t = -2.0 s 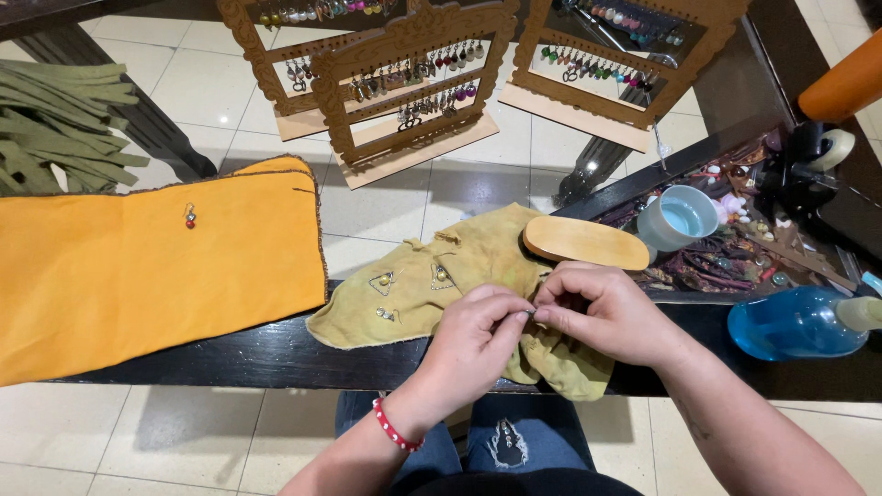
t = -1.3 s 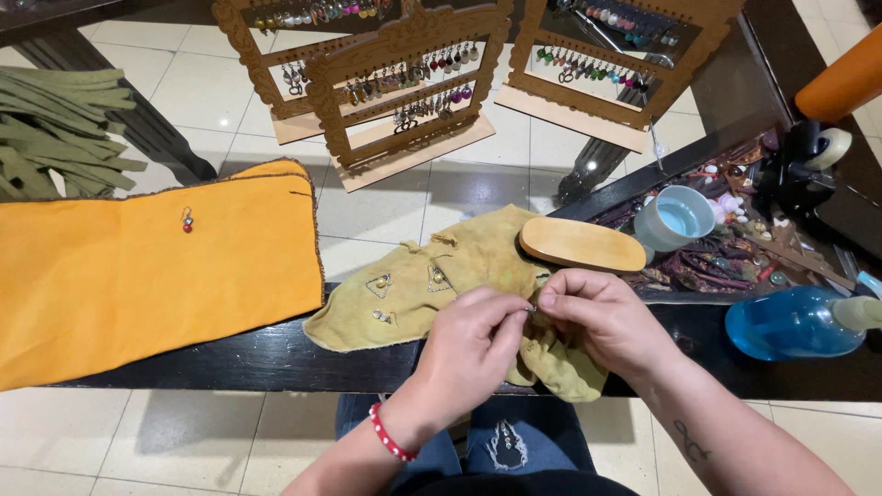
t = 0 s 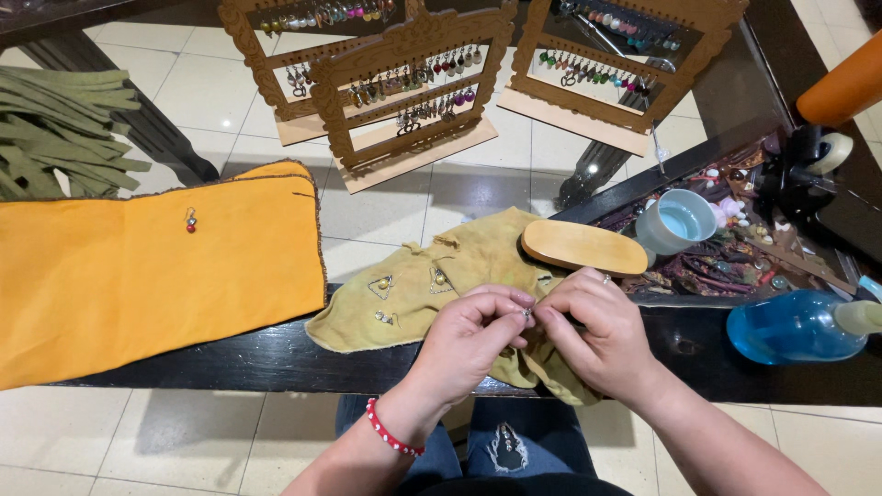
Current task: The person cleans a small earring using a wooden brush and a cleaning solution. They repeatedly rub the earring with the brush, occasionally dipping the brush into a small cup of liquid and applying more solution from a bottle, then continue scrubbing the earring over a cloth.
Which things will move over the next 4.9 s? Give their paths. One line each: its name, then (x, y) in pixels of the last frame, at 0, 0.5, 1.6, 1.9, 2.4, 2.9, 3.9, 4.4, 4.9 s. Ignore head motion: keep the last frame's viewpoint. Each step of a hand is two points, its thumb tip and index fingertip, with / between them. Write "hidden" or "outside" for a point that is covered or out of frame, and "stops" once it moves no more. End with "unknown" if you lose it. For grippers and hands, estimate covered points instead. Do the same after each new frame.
small earring with red bead: (528, 316) hidden (514, 308) (513, 307) (515, 306) (517, 306) (511, 300) (506, 299) hidden
oval wooden brush: (584, 248) (584, 248) (577, 247) (582, 262) (564, 294) (577, 276) (579, 274) (570, 289) (567, 284)
left hand: (524, 316)/(528, 319) (526, 322)/(528, 338) (514, 313)/(524, 306) (511, 313)/(521, 305) (506, 315)/(516, 323) (510, 308)/(516, 314) (511, 306)/(519, 311) (509, 309)/(514, 317) (510, 309)/(518, 311)
right hand: (538, 310)/(537, 317) (532, 302)/(556, 321) (568, 272)/(565, 228) (571, 290)/(567, 239) (574, 312)/(545, 283) (573, 306)/(552, 269) (573, 308)/(554, 264) (569, 320)/(549, 278) (567, 314)/(545, 278)

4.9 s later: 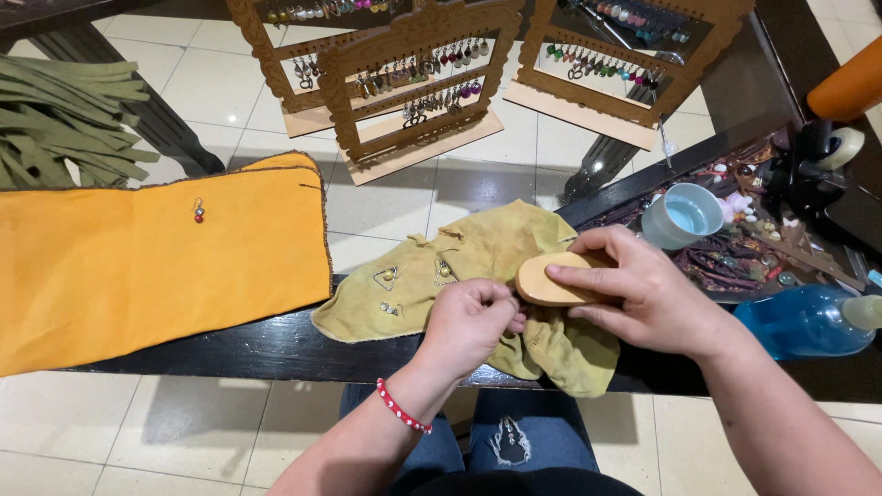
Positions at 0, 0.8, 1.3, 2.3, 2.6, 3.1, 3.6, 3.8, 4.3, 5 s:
oval wooden brush: (575, 278) (573, 287) (568, 284) (572, 290) (566, 283) (578, 293) (587, 278) (576, 298) (584, 229) (589, 231)
right hand: (573, 308)/(552, 272) (577, 310)/(547, 286) (572, 306)/(543, 283) (579, 312)/(547, 288) (576, 308)/(543, 282) (589, 316)/(555, 293) (593, 309)/(561, 277) (589, 322)/(554, 292) (572, 256)/(567, 208) (613, 313)/(620, 311)

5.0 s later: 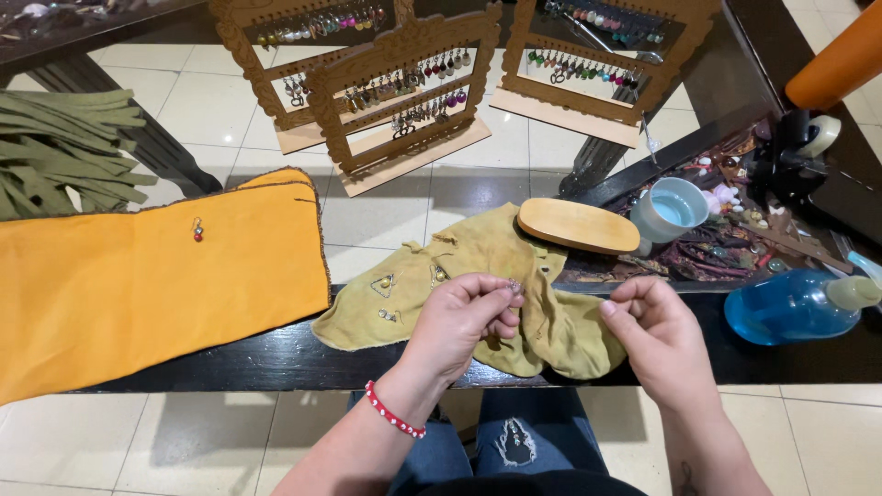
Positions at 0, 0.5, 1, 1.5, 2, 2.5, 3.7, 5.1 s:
left hand: (512, 293)/(515, 292) (512, 306)/(527, 299) (509, 301)/(520, 292) (511, 312)/(517, 290) (505, 327)/(518, 310) (509, 322)/(502, 322) (508, 304)/(511, 302) (535, 352)/(516, 331)
right hand: (605, 306)/(613, 304) (515, 311)/(504, 287) (556, 274)/(542, 261) (535, 295)/(545, 289) (551, 293)/(568, 288) (551, 298)/(570, 296) (531, 302)/(537, 298) (550, 295)/(567, 285)

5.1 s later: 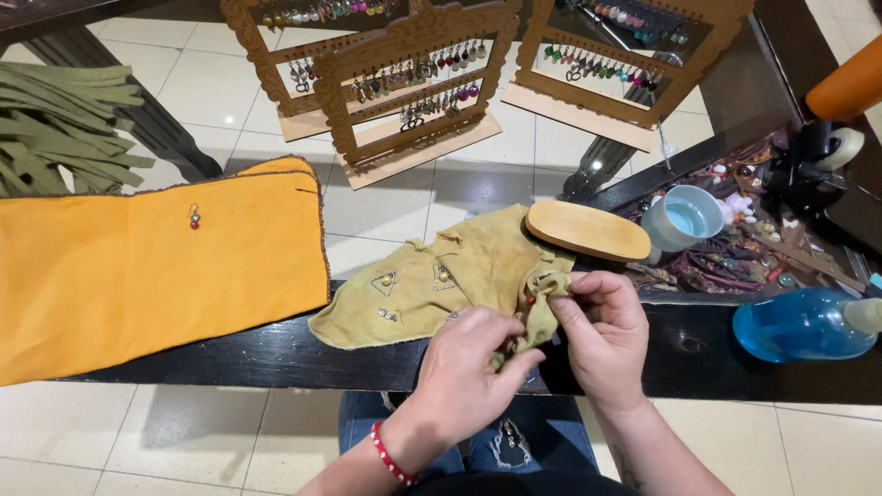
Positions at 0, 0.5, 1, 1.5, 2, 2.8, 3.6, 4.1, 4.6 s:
small earring with red bead: (531, 298) (531, 304) (528, 299) (520, 300) hidden hidden (541, 312) hidden hidden
left hand: (542, 356)/(524, 333) (529, 320)/(536, 308) (525, 309)/(526, 294) (515, 303)/(522, 299) (521, 317)/(504, 340) (528, 314)/(535, 320) (530, 346)/(536, 314) (528, 321)/(537, 305) (517, 325)/(529, 308)
right hand: (559, 297)/(577, 288) (555, 303)/(570, 294) (600, 277)/(604, 270) (635, 291)/(637, 274) (538, 318)/(536, 308) (542, 321)/(558, 297) (567, 307)/(580, 306) (556, 316)/(565, 320) (548, 319)/(556, 322)

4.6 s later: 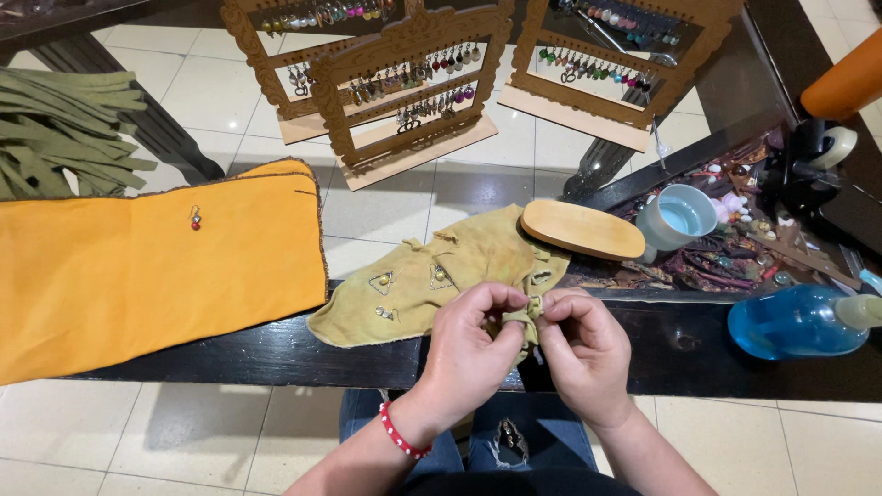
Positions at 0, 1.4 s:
left hand: (512, 323)/(523, 306) (530, 320)/(537, 314)
right hand: (543, 317)/(551, 320) (564, 308)/(572, 305)

